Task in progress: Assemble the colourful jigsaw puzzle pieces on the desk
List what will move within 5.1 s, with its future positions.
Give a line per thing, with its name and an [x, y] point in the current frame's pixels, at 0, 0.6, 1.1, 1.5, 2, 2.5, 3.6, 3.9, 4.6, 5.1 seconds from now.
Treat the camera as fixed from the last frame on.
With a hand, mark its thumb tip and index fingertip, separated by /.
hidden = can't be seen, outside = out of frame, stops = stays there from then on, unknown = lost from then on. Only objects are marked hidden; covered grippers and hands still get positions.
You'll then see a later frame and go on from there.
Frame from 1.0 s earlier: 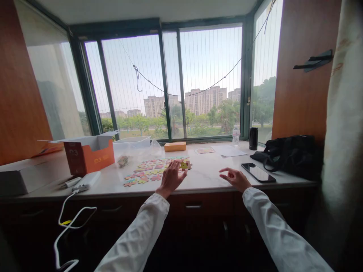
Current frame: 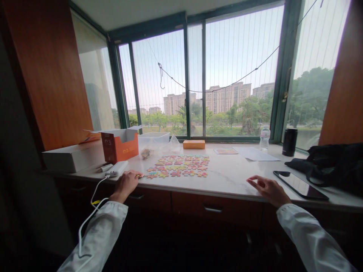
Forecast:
left hand: [137, 176]/[141, 175] [140, 175]/[141, 174] [145, 177]/[145, 176] [146, 177]/[146, 177] [147, 177]/[147, 177] [147, 177]/[148, 178] [159, 166]/[160, 168] [160, 166]/[161, 169] [159, 167]/[160, 170] [158, 168]/[159, 172]
right hand: [248, 182]/[249, 183] [248, 182]/[250, 183] [248, 181]/[250, 183] [248, 182]/[250, 183] [248, 182]/[250, 183] [248, 182]/[250, 183] [253, 177]/[256, 176] [252, 178]/[255, 179] [209, 162]/[211, 163] [208, 157]/[211, 158]

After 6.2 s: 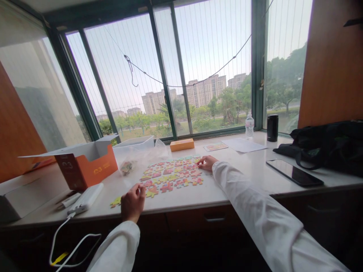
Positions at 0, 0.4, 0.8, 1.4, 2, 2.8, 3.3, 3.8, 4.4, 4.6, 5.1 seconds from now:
right hand: [198, 167]/[197, 164] [200, 160]/[199, 161] [198, 160]/[197, 160] [203, 155]/[204, 155] [210, 155]/[207, 151] [210, 158]/[206, 155] [210, 160]/[204, 157] [193, 172]/[193, 169] [192, 178]/[192, 175] [191, 173]/[192, 171] [189, 175]/[187, 173]

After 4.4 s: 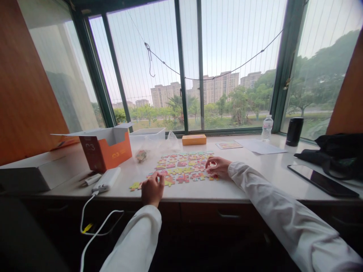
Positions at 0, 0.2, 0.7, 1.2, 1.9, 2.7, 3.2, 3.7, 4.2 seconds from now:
right hand: [207, 172]/[206, 169] [206, 167]/[206, 165] [203, 169]/[201, 167] [202, 168]/[199, 167] [207, 170]/[205, 165] [208, 168]/[207, 164] [207, 170]/[205, 166] [215, 171]/[212, 165] [215, 171]/[213, 166]

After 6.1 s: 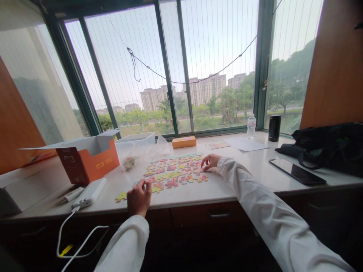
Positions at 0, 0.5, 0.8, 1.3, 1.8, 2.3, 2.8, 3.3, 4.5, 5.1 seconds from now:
right hand: [203, 172]/[201, 166] [203, 172]/[201, 167] [202, 172]/[201, 167] [197, 168]/[196, 166] [192, 171]/[191, 170] [191, 171]/[191, 170] [191, 170]/[191, 169] [192, 170]/[191, 169] [195, 171]/[195, 166] [198, 174]/[198, 168]

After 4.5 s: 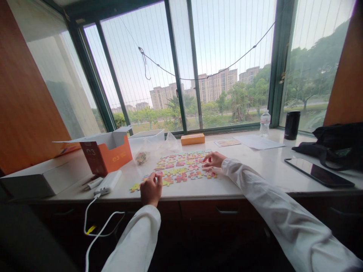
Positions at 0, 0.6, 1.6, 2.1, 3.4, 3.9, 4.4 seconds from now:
right hand: [203, 167]/[203, 163] [206, 170]/[206, 165] [214, 155]/[216, 157] [209, 156]/[212, 157] [164, 162]/[165, 160] unknown

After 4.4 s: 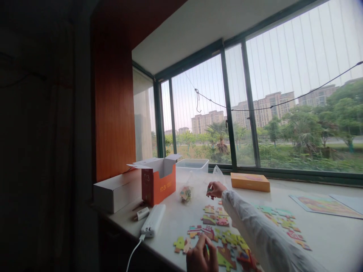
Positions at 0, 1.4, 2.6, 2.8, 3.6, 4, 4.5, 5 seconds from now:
teal and red jigsaw piece: [210, 194] [330, 226] [334, 233] [333, 231] stops
left hand: [207, 239]/[213, 250] [305, 215]/[308, 215] [310, 225]/[317, 223] [309, 226]/[315, 223] [306, 224]/[311, 220] [306, 224]/[312, 223] [305, 222]/[312, 217] [306, 225]/[313, 224]
right hand: [209, 196]/[209, 192] [328, 228]/[320, 219] [328, 230]/[331, 229] [328, 229]/[328, 229] [333, 229]/[327, 226] [335, 228]/[326, 226] [337, 226]/[324, 221] [332, 225]/[323, 222]

